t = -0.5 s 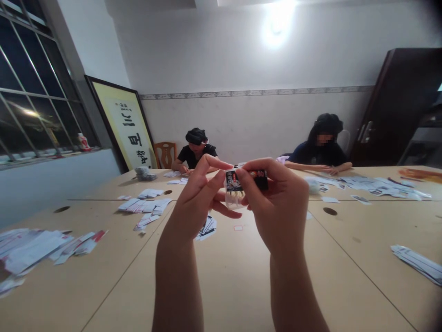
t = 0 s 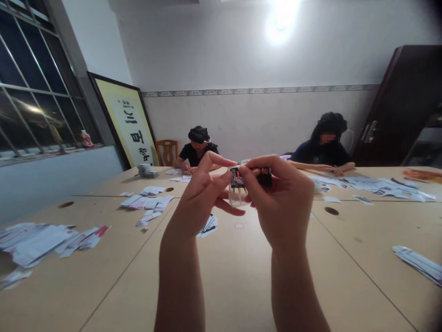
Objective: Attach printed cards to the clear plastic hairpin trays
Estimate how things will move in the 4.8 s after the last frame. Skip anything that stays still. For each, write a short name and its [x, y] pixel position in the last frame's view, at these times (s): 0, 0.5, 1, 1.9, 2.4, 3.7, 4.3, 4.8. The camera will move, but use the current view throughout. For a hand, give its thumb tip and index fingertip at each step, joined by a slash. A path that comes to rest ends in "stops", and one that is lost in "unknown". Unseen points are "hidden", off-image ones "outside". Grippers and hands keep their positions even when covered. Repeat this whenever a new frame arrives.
black printed sticker card: [251, 177] [252, 177] [251, 177] [250, 175] [249, 176] [247, 173] [245, 173] [240, 171]
right hand: [244, 171]/[244, 174] [244, 169]/[243, 173] [243, 169]/[243, 174] [243, 168]/[241, 176] [242, 168]/[240, 175] [239, 169]/[261, 159] [239, 167]/[249, 164] [237, 167]/[247, 159]

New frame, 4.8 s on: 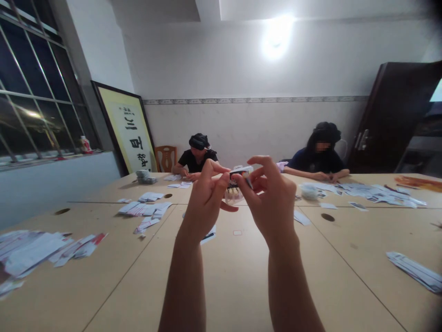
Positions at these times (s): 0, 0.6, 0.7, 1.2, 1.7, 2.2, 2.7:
left hand: [234, 172]/[227, 177] [228, 174]/[220, 177] [227, 175]/[221, 177] [227, 174]/[221, 177] [227, 174]/[221, 177] [229, 176]/[222, 178] [232, 189]/[216, 178]
right hand: [236, 176]/[245, 168] [252, 173]/[259, 183] [253, 173]/[259, 183] [254, 172]/[259, 182] [252, 173]/[262, 184] [252, 168]/[256, 174] [248, 185]/[245, 172]

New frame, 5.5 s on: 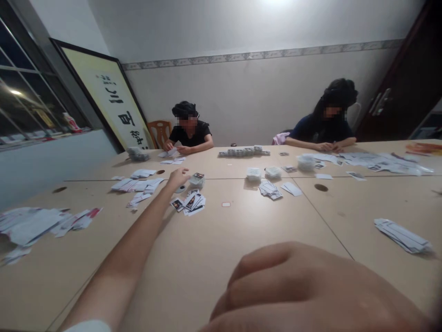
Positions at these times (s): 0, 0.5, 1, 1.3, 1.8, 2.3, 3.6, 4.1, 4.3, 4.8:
clear plastic hairpin tray: [253, 172] [253, 172] [253, 172] [253, 172] [252, 174] [251, 174] [218, 204] [218, 202] [218, 201] [207, 195]
left hand: [193, 171]/[190, 168] [200, 181]/[196, 178] [199, 179]/[194, 175] [198, 185]/[195, 181] [198, 198]/[196, 192] [198, 199]/[200, 197] [214, 203]/[215, 203] [212, 203]/[214, 204] [212, 203]/[214, 205] [214, 209]/[216, 213]

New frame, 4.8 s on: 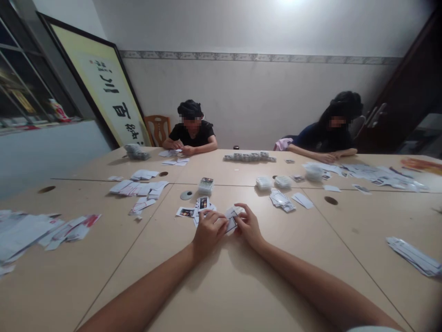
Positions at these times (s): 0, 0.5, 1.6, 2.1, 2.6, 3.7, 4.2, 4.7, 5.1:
black printed sticker card: hidden [232, 211] [234, 162] [224, 159] [223, 157] [212, 153] [199, 147] [225, 148] [240, 161]
white sticker backing sheet: [230, 220] [231, 209] [241, 141] [247, 144] [248, 144] [245, 145] [286, 135] [303, 182] [306, 195]
left hand: [227, 221]/[228, 224] [231, 229]/[233, 232] [230, 156]/[235, 156] [222, 153]/[221, 140] [210, 146]/[216, 147] [216, 151]/[206, 152] [207, 146]/[196, 143] [227, 156]/[221, 149] [239, 156]/[241, 148]
right hand: [235, 217]/[236, 207] [237, 209]/[242, 206] [241, 164]/[251, 170] [244, 168]/[255, 175] [248, 167]/[258, 173] [248, 168]/[259, 175] [275, 163]/[282, 169] [298, 184]/[298, 186] [298, 186]/[301, 190]

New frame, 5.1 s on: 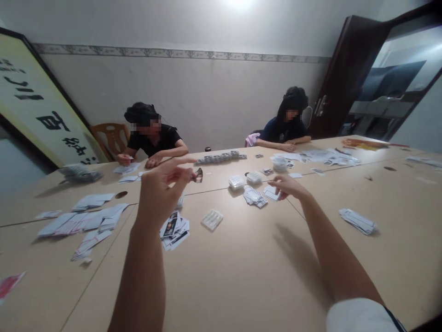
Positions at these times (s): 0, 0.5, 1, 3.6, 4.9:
clear plastic hairpin tray: [212, 219] [212, 219] [212, 219] [201, 217] [196, 165]
black printed sticker card: [197, 174] [199, 186] [202, 170] [206, 188] [240, 123]
left hand: [194, 170]/[196, 161] [193, 190]/[205, 175] [200, 179]/[196, 162] unknown
right hand: [266, 183]/[270, 186] [192, 173]/[196, 161] [202, 168]/[209, 171] [201, 225]/[210, 189] [211, 170]/[246, 129]

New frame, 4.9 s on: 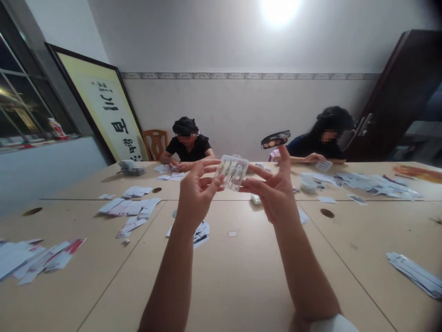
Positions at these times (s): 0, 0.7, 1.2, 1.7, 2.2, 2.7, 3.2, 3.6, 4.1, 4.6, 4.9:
clear plastic hairpin tray: [232, 172] [236, 178] [239, 179] [241, 178] [237, 182] [243, 196] [239, 191] [241, 186] [235, 197] [224, 179] [233, 185]
black printed sticker card: [276, 139] [272, 140] [273, 143] [276, 143] [270, 143] [251, 146] [255, 151] [259, 148] [258, 147] [257, 182] [248, 188]
left hand: [229, 174]/[222, 164] [245, 185]/[238, 181] [240, 187]/[243, 180] [235, 186]/[243, 177] [237, 185]/[240, 179] [204, 172]/[210, 174] [251, 193]/[244, 187] [256, 203]/[247, 185] [241, 196]/[228, 162] [233, 178]/[213, 169] [232, 175]/[229, 171]
right hand: [245, 178]/[280, 144] [241, 182]/[275, 144] [241, 182]/[276, 147] [242, 179]/[279, 147] [241, 180]/[272, 147] [258, 185]/[251, 150] [250, 182]/[255, 154] [253, 180]/[261, 151] [248, 188]/[261, 150] [253, 176]/[264, 179] [243, 185]/[250, 186]

